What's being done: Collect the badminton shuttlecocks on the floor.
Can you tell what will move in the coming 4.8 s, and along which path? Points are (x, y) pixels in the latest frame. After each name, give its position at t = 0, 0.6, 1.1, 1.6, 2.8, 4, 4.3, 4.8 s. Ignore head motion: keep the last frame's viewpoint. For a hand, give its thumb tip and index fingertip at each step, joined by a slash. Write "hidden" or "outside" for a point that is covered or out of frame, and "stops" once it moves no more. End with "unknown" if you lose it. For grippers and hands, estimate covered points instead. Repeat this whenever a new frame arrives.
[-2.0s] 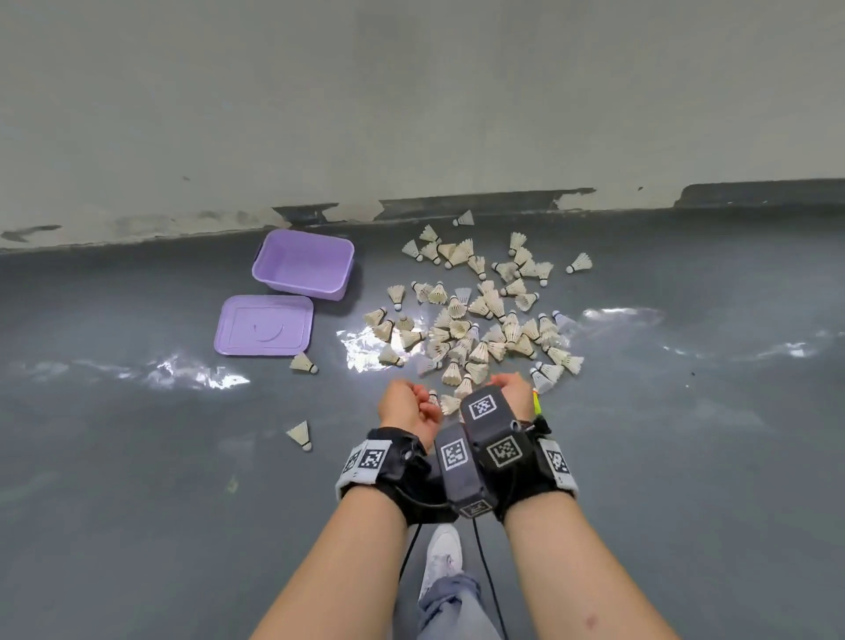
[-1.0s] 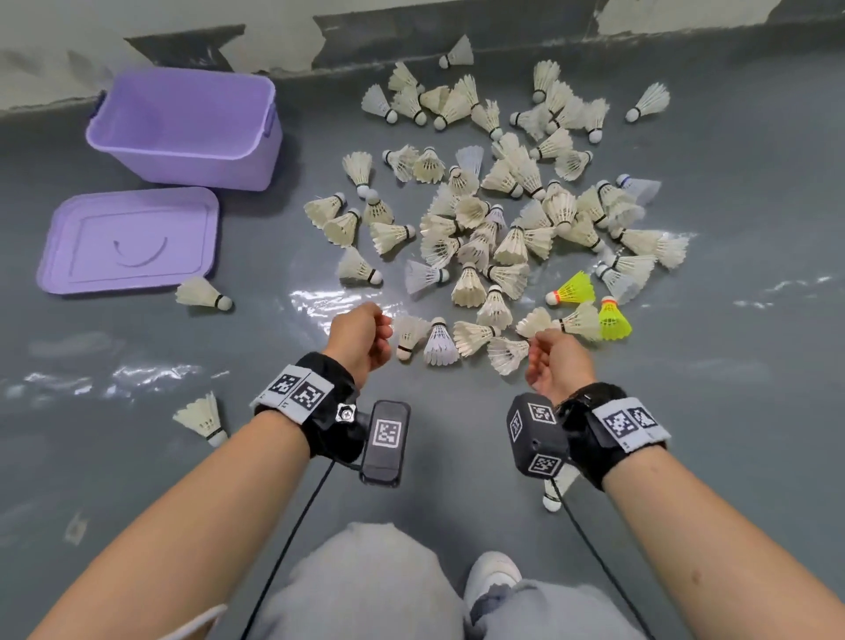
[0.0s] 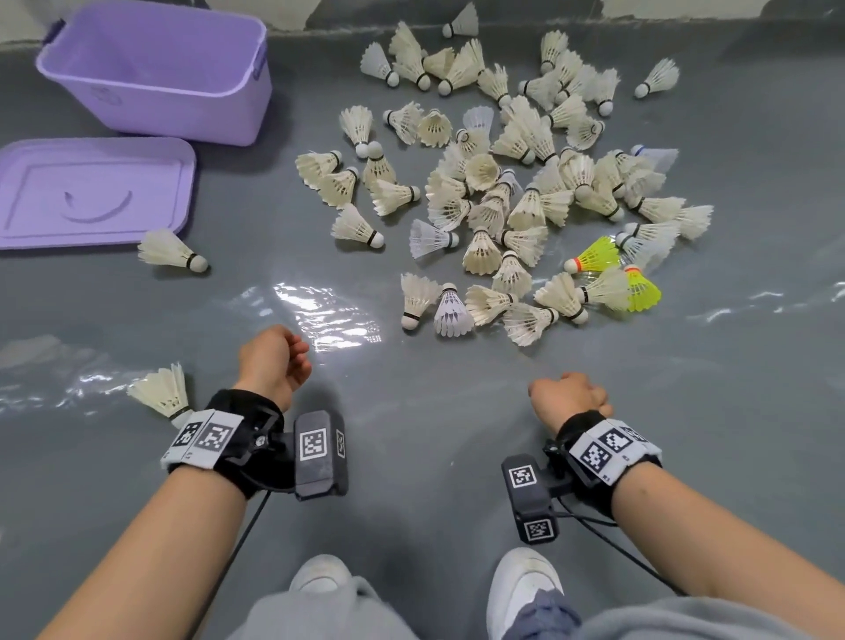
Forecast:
nested stack of white shuttlecocks: hidden hidden hidden hidden hidden (351, 240) (357, 254) (378, 261)
white feather shuttlecock: hidden hidden (484, 408) (307, 333) (238, 234) hidden hidden hidden
white feather shuttlecock: (162, 393) (162, 393) (162, 393) (131, 390) (255, 297) hidden hidden hidden
white feather shuttlecock: (417, 300) (417, 300) (417, 300) (417, 300) (417, 300) (417, 300) (410, 285) (383, 247)
left hand: (290, 338)/(299, 339) (394, 374)/(402, 375) (360, 371)/(367, 372) (188, 348)/(188, 345) (275, 312)/(266, 281) (377, 253)/(348, 223) (377, 268)/(357, 244) (407, 283)/(387, 244)
right hand: (543, 394)/(568, 382) (561, 439)/(591, 428) (496, 390)/(515, 370) (342, 323)/(358, 307) (260, 269)/(261, 243) (392, 270)/(411, 268) (408, 269)/(419, 276) (383, 254)/(389, 258)

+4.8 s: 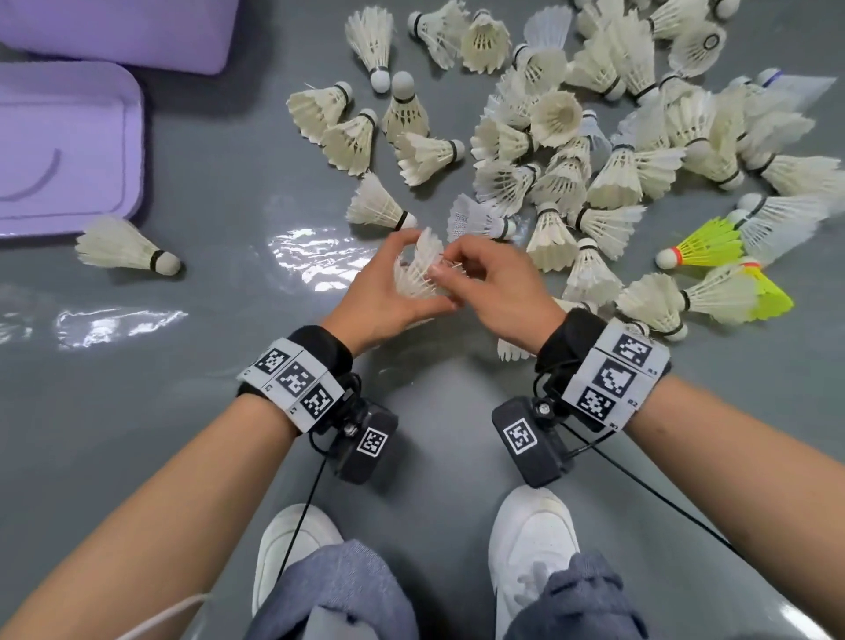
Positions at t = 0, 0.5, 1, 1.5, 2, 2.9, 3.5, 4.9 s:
nested stack of white shuttlecocks: (417, 271) (444, 280) (433, 279) (451, 298) (480, 303) (463, 296) (472, 318) (445, 280)
bright white shuttlecock: (512, 348) (512, 348) (517, 328) (490, 270) (489, 291) (476, 282) hidden hidden
cream feather shuttlecock: (557, 321) (557, 321) hidden hidden hidden (544, 253) (505, 279) hidden
left hand: (460, 305)/(430, 241) (476, 295)/(446, 262) (469, 288)/(435, 243) (484, 334)/(461, 263) (517, 325)/(511, 271) (500, 309)/(472, 260) (519, 317)/(510, 266) (483, 309)/(468, 238)
right hand: (429, 267)/(435, 271) (529, 280)/(524, 262) (523, 330)/(491, 303) (481, 265)/(480, 260) (493, 283)/(503, 260) (569, 234)/(565, 231) (530, 258)/(523, 262) (499, 240)/(482, 232)

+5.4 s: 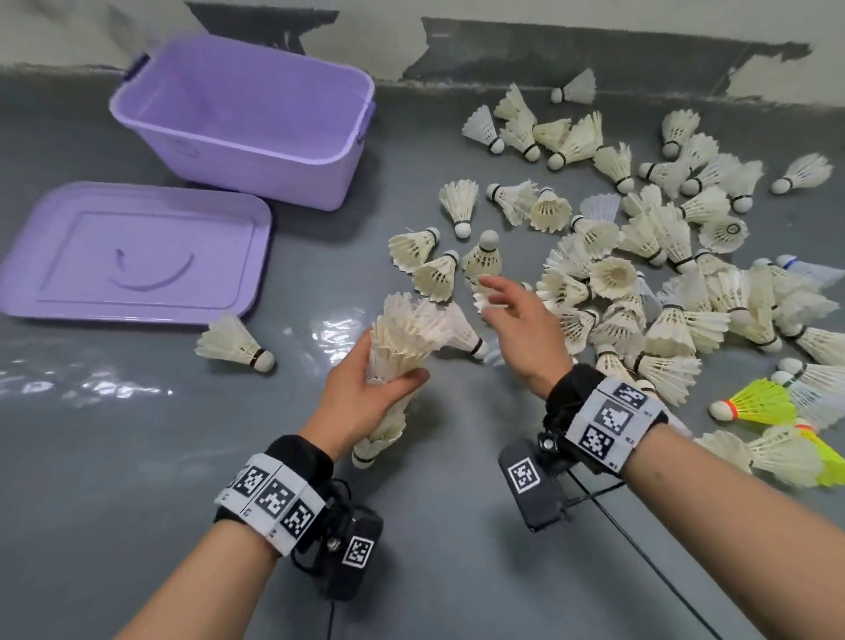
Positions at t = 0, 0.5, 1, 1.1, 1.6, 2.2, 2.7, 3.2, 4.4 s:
nested stack of white shuttlecocks: (396, 363) (317, 349) (295, 291) (298, 287) (290, 273) (177, 163) (203, 143) (344, 128) (260, 38)
white feather shuttlecock: (458, 330) (417, 285) (318, 214) (323, 224) (304, 209) hidden hidden hidden hidden
white feather shuttlecock: (234, 343) (234, 343) (234, 343) (234, 343) (234, 343) (234, 343) (270, 316) outside outside
left hand: (428, 373)/(404, 329) (350, 350)/(327, 315) (340, 301)/(294, 255) (342, 303)/(283, 249) (330, 268)/(293, 248) (207, 159)/(174, 152) (224, 151)/(192, 132) (360, 153)/(340, 110) (282, 60)/(255, 25)
right hand: (482, 308)/(477, 275) (394, 264)/(409, 267) (271, 216)/(304, 235) (267, 256)/(298, 238) (297, 209)/(282, 210) (286, 264)/(273, 261) (245, 297)/(255, 290) outside (352, 58)/(360, 14)

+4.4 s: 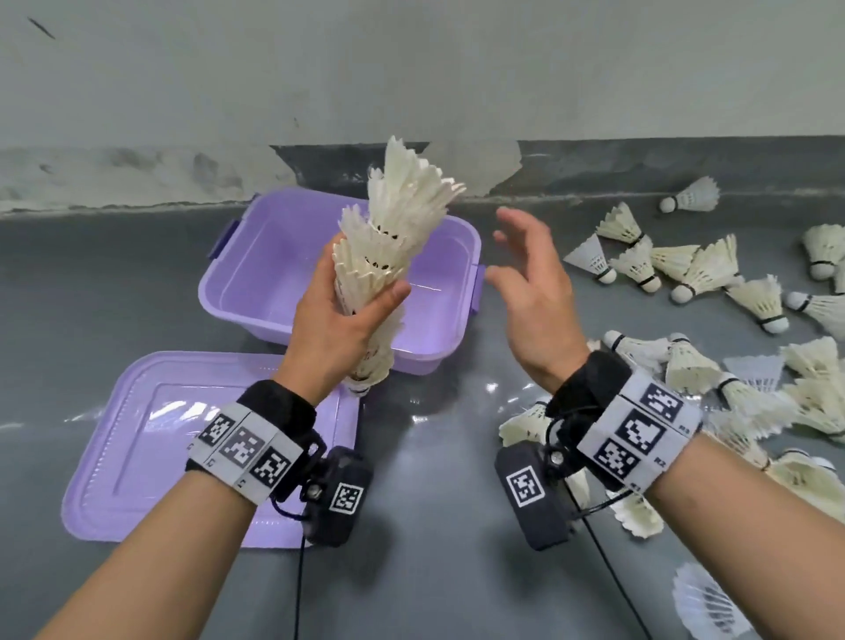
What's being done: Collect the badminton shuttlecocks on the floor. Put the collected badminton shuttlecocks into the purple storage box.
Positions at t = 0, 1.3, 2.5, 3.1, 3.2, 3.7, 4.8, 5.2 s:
nested stack of white shuttlecocks: (379, 257) (474, 264) (475, 297) (457, 296) (448, 297) (443, 348) (421, 331) (422, 326)
cream feather shuttlecock: hidden (561, 467) (608, 249) (529, 278) (514, 279) hidden hidden hidden
left hand: (408, 286)/(371, 236) (505, 297)/(459, 234) (470, 356)/(457, 277) (431, 355)/(418, 276) (427, 352)/(414, 274) (423, 380)/(417, 323) (372, 356)/(364, 293) (385, 365)/(366, 288)
right hand: (487, 268)/(495, 211) (535, 487)/(553, 411) (633, 274)/(652, 234) (553, 290)/(547, 252) (529, 279)/(515, 246) (486, 301)/(487, 306) (478, 338)/(472, 306) (481, 338)/(472, 304)

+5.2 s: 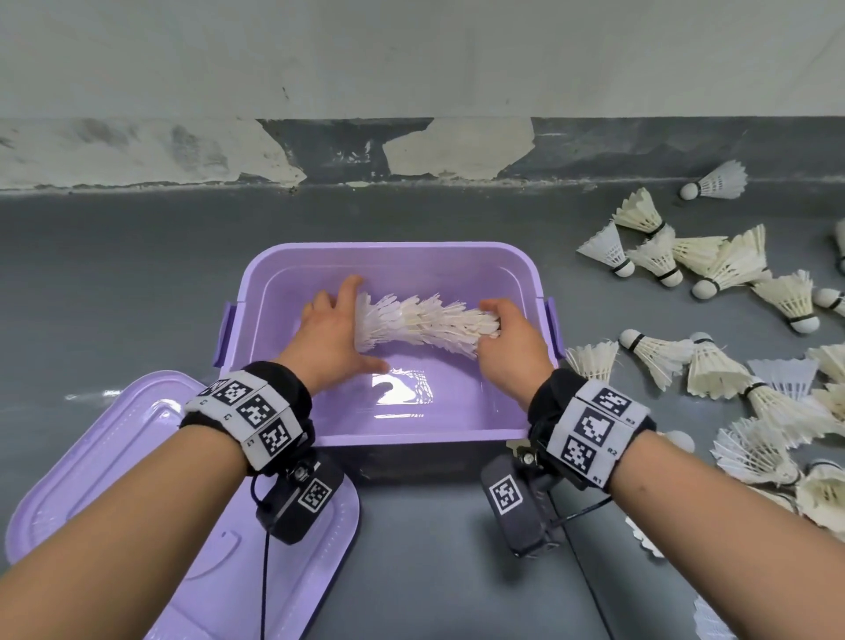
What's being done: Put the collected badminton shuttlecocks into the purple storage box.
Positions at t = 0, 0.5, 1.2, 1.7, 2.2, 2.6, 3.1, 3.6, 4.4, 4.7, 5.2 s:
nested stack of white shuttlecocks: (425, 325) (410, 320) (410, 318) (409, 317) (408, 321) (399, 321) stops
cream feather shuttlecock: (534, 441) (534, 441) (534, 441) (534, 441) (534, 441) (538, 436) (664, 381) (649, 369) (635, 377) (639, 373) hidden
cream feather shuttlecock: hidden hidden hidden hidden hidden (694, 471) (694, 471) (656, 445) (726, 359) (768, 370) (714, 346)
left hand: (384, 367)/(363, 281) (320, 331)/(316, 317) (329, 336)/(321, 319) (335, 341)/(328, 325) (414, 333)/(408, 328) (602, 357)/(598, 344) (647, 437)/(680, 332) (653, 403)/(655, 353) (656, 413)/(646, 365) (645, 410)/(645, 355) (682, 416)/(659, 352)
right hand: (491, 339)/(480, 301) (488, 354)/(496, 307) (496, 348)/(490, 294) (492, 353)/(475, 330) (613, 330)/(589, 315) (533, 465)/(550, 408) (686, 379)/(676, 399) (640, 455)/(645, 405) (690, 357)/(706, 316) (737, 336)/(782, 337) (716, 350)/(712, 357)

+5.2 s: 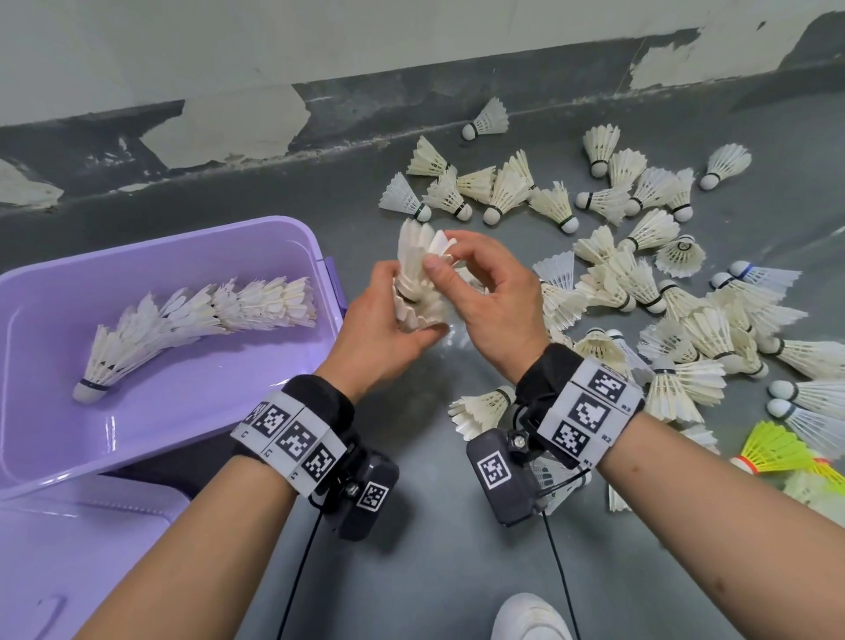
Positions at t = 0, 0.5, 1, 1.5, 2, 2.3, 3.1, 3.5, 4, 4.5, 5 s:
short stack of white shuttlecocks: (420, 297) (424, 311) (437, 379) (442, 397) (449, 387) (486, 363) (494, 395) (453, 381) (477, 391) (458, 369) (455, 369)
cream feather shuttlecock: (479, 412) (479, 412) (481, 419) (522, 337) (464, 365) (501, 356) hidden hidden hidden hidden hidden
translucent plastic shuttlecock: (560, 483) (560, 483) (560, 483) (560, 483) (560, 483) (560, 483) (549, 487) (520, 339) (485, 371) (470, 354) (466, 356)
white feather shuttlecock: hidden hidden hidden hidden hidden hidden hidden (582, 484) (582, 484) (582, 484) (555, 455)
left hand: (446, 326)/(412, 276) (444, 342)/(420, 284) (460, 411)/(432, 360) (463, 434)/(440, 386) (489, 417)/(452, 344) (513, 400)/(482, 342) (504, 433)/(488, 378) (464, 421)/(446, 363) (516, 425)/(491, 349) (487, 403)/(459, 347) (479, 405)/(456, 345)
right hand: (430, 261)/(439, 268) (427, 331)/(424, 332) (462, 444)/(467, 390) (507, 330)/(538, 296) (457, 369)/(455, 322) (530, 364)/(536, 322) (557, 458)/(554, 460) (546, 328)/(557, 329) (487, 361)/(504, 367) (556, 451)/(494, 425) (516, 440)/(516, 420)

